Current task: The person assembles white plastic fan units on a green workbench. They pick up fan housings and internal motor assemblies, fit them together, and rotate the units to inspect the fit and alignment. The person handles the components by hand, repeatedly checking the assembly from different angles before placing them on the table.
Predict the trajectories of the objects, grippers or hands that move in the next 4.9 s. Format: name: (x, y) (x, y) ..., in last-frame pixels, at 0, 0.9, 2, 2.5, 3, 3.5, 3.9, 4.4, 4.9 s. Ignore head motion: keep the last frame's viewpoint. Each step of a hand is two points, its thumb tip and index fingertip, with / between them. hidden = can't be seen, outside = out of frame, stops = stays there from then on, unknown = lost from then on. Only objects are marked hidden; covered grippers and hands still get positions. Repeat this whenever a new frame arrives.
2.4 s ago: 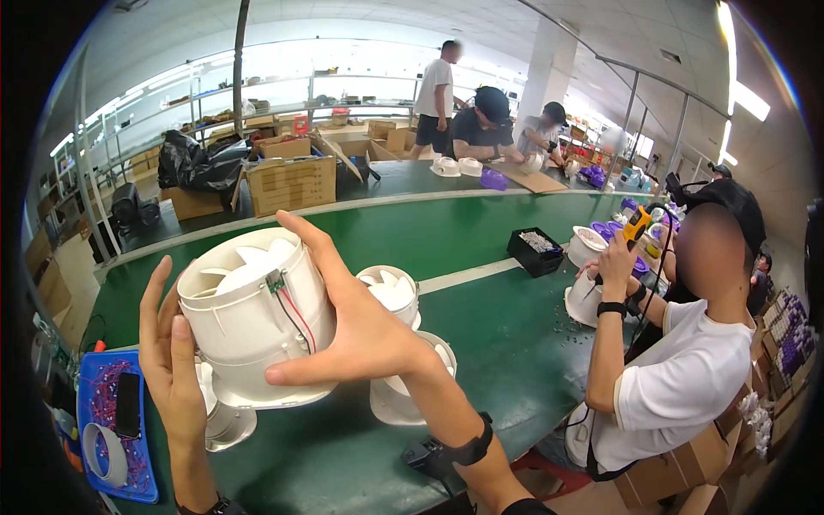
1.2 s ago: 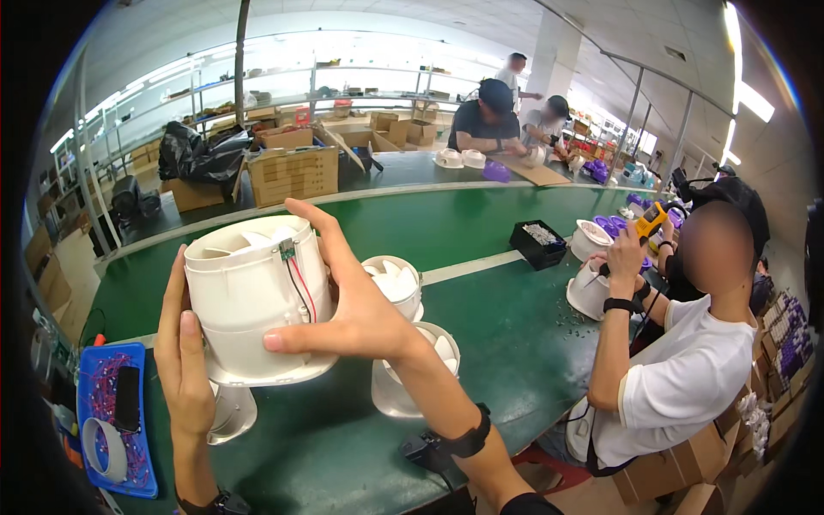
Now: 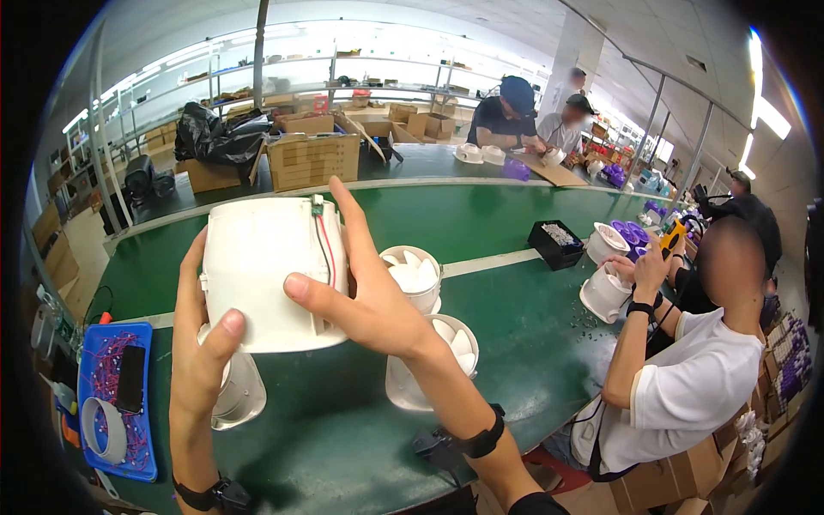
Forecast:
white plastic fan unit: (274, 273) (256, 259) (257, 242) (260, 244) (264, 221) (245, 233) (247, 236) (251, 237) (296, 209)
left hand: (235, 311)/(212, 230) (198, 322)/(183, 238) (221, 290)/(199, 220) (212, 311)/(187, 226) (156, 303)/(149, 229) (120, 320)/(182, 261) (157, 287)/(195, 255) (171, 309)/(160, 233) (247, 312)/(215, 230)
right hand: (289, 285)/(335, 191) (268, 333)/(343, 172) (288, 291)/(330, 183) (262, 310)/(333, 185) (318, 238)/(314, 189) (311, 264)/(309, 173) (291, 253)/(332, 194) (257, 323)/(335, 193) (405, 199)/(323, 213)

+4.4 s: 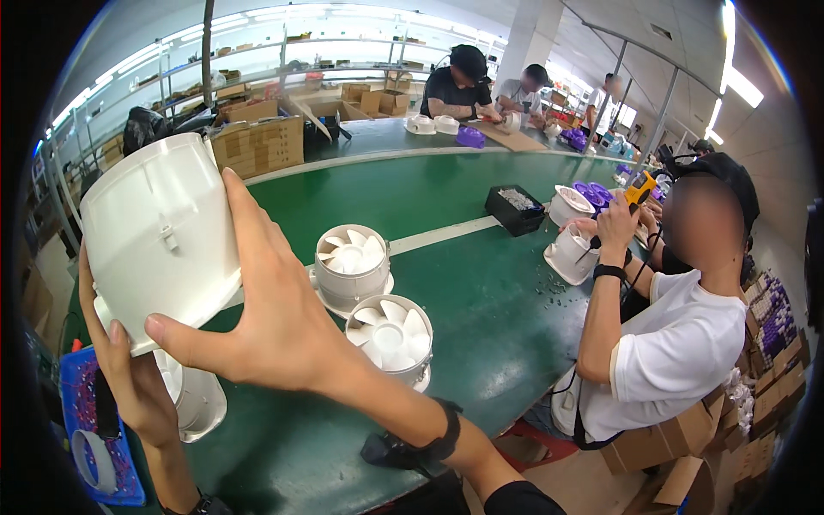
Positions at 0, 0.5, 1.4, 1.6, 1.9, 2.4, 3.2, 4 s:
white plastic fan unit: (165, 238) (203, 202) (176, 241) (182, 247) (186, 276) (219, 267) (216, 266) (219, 230)
left hand: (102, 326)/(93, 249) (174, 318)/(135, 236) (116, 284)/(164, 240) (121, 273)/(173, 237) (197, 295)/(152, 240) (181, 286)/(155, 227) (185, 290)/(150, 227) (151, 287)/(152, 242)
right hand: (172, 329)/(246, 177) (323, 172)/(247, 200) (275, 190)/(216, 231) (263, 201)/(248, 221) (206, 288)/(227, 193) (224, 271)/(264, 171) (220, 272)/(261, 170) (295, 178)/(257, 208)

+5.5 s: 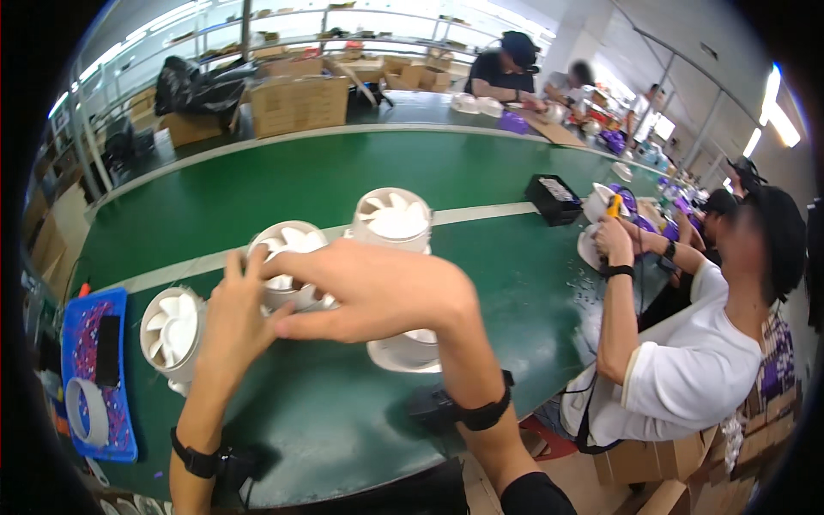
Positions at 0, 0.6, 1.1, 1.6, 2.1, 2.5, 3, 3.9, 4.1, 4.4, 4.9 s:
white plastic fan unit: (292, 261) (303, 296) stops
white plastic fan unit: (178, 335) (178, 335) (190, 336) (215, 278) (240, 223) (247, 212) (305, 169) (265, 168) (261, 170) (261, 168) (255, 171)
left hand: (283, 311)/(264, 251) (196, 357)/(177, 268) (188, 350)/(151, 276) (167, 286)/(139, 149) (184, 224)/(191, 167) (189, 237)/(183, 140) (249, 159)/(225, 107) (207, 170)/(192, 91) (197, 171)/(192, 94) (201, 173)/(190, 95) (221, 194)/(180, 95)
right hand: (287, 328)/(279, 279) (265, 325)/(298, 311) (236, 300)/(269, 282) (231, 358)/(237, 150) (242, 204)/(292, 141) (253, 197)/(315, 110) (315, 169)/(391, 86) (258, 187)/(361, 105) (262, 177)/(357, 108) (319, 138)/(362, 104) (294, 160)/(360, 79)

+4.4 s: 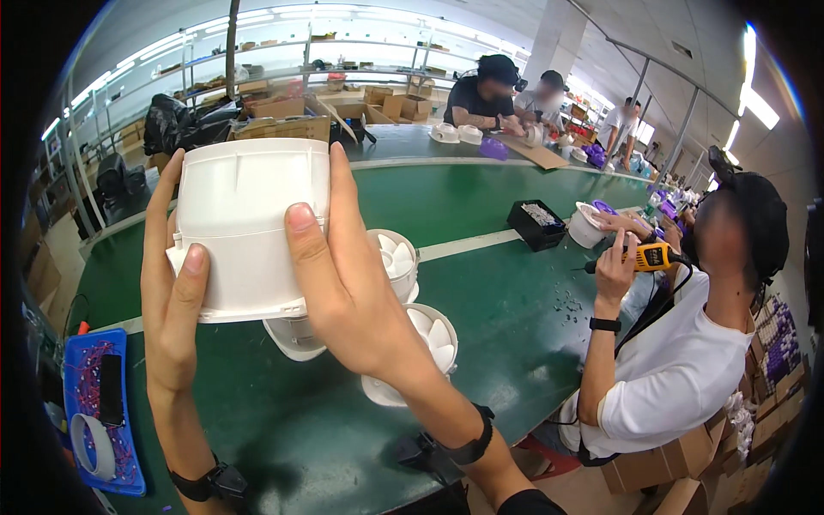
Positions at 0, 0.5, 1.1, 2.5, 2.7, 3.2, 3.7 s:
white plastic fan unit: (251, 229) (244, 233) (251, 241) (267, 237) (260, 244) (261, 245) (252, 254)
left hand: (197, 246)/(179, 159) (218, 267)/(169, 159) (149, 219)/(176, 166) (182, 230)/(174, 171) (210, 249)/(194, 183) (235, 287)/(190, 173) (175, 234)/(201, 189)
right hand: (300, 210)/(341, 161) (280, 233)/(335, 143) (233, 287)/(337, 128) (260, 250)/(344, 143) (248, 272)/(331, 143) (250, 269)/(328, 137) (307, 200)/(328, 137)

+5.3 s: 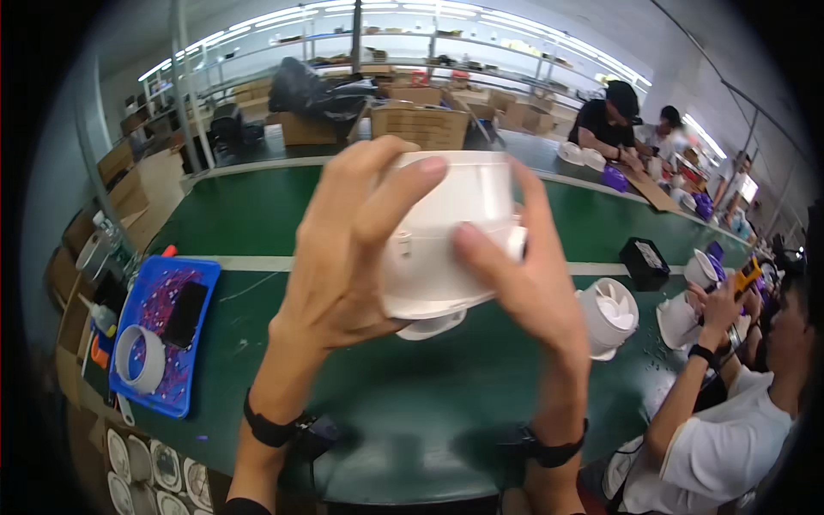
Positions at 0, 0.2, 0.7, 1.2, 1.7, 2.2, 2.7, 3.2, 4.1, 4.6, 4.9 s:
white plastic fan unit: (444, 234) (453, 228) (449, 205) (452, 232) (457, 233) (462, 230) (500, 199) (474, 247) (460, 225) (440, 235) (445, 229)
left hand: (446, 275)/(436, 158) (458, 281)/(383, 133) (379, 225)/(317, 113) (408, 209)/(376, 136) (411, 208)/(387, 133) (458, 283)/(405, 119) (433, 317)/(426, 153) (434, 352)/(430, 150) (458, 245)/(368, 117) (394, 184)/(377, 133) (466, 280)/(388, 121)
right hand: (480, 216)/(506, 164) (446, 237)/(508, 150) (444, 250)/(543, 119) (466, 232)/(513, 149) (532, 181)/(521, 153) (570, 176)/(517, 163) (564, 181)/(515, 169) (528, 185)/(481, 188) (480, 226)/(505, 151) (462, 224)/(500, 148) (508, 193)/(499, 152)

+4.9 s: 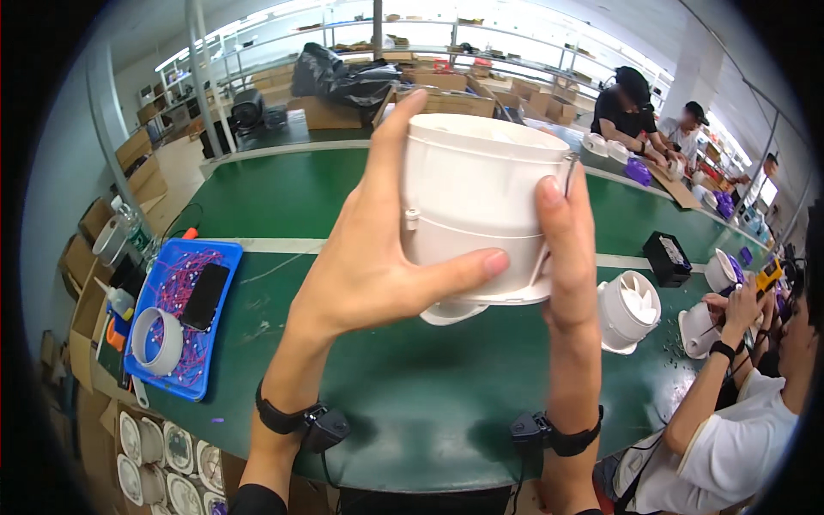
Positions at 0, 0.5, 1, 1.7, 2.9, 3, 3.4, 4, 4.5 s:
white plastic fan unit: (483, 210) (487, 209) (478, 167) (467, 176) (484, 178) (486, 179) (491, 185) (492, 182) (505, 176)
left hand: (505, 260)/(426, 101) (471, 282)/(434, 98) (450, 234)/(396, 98) (391, 147)/(413, 144) (409, 195)/(413, 127) (424, 200)/(418, 124) (469, 211)/(436, 122) (423, 163)/(442, 122) (440, 186)/(445, 118)
right hand: (547, 176)/(533, 137) (570, 168)/(535, 143) (617, 165)/(538, 147) (475, 289)/(539, 130) (549, 192)/(537, 129) (555, 194)/(541, 131) (574, 200)/(546, 141) (584, 206)/(557, 140) (598, 221)/(571, 143)

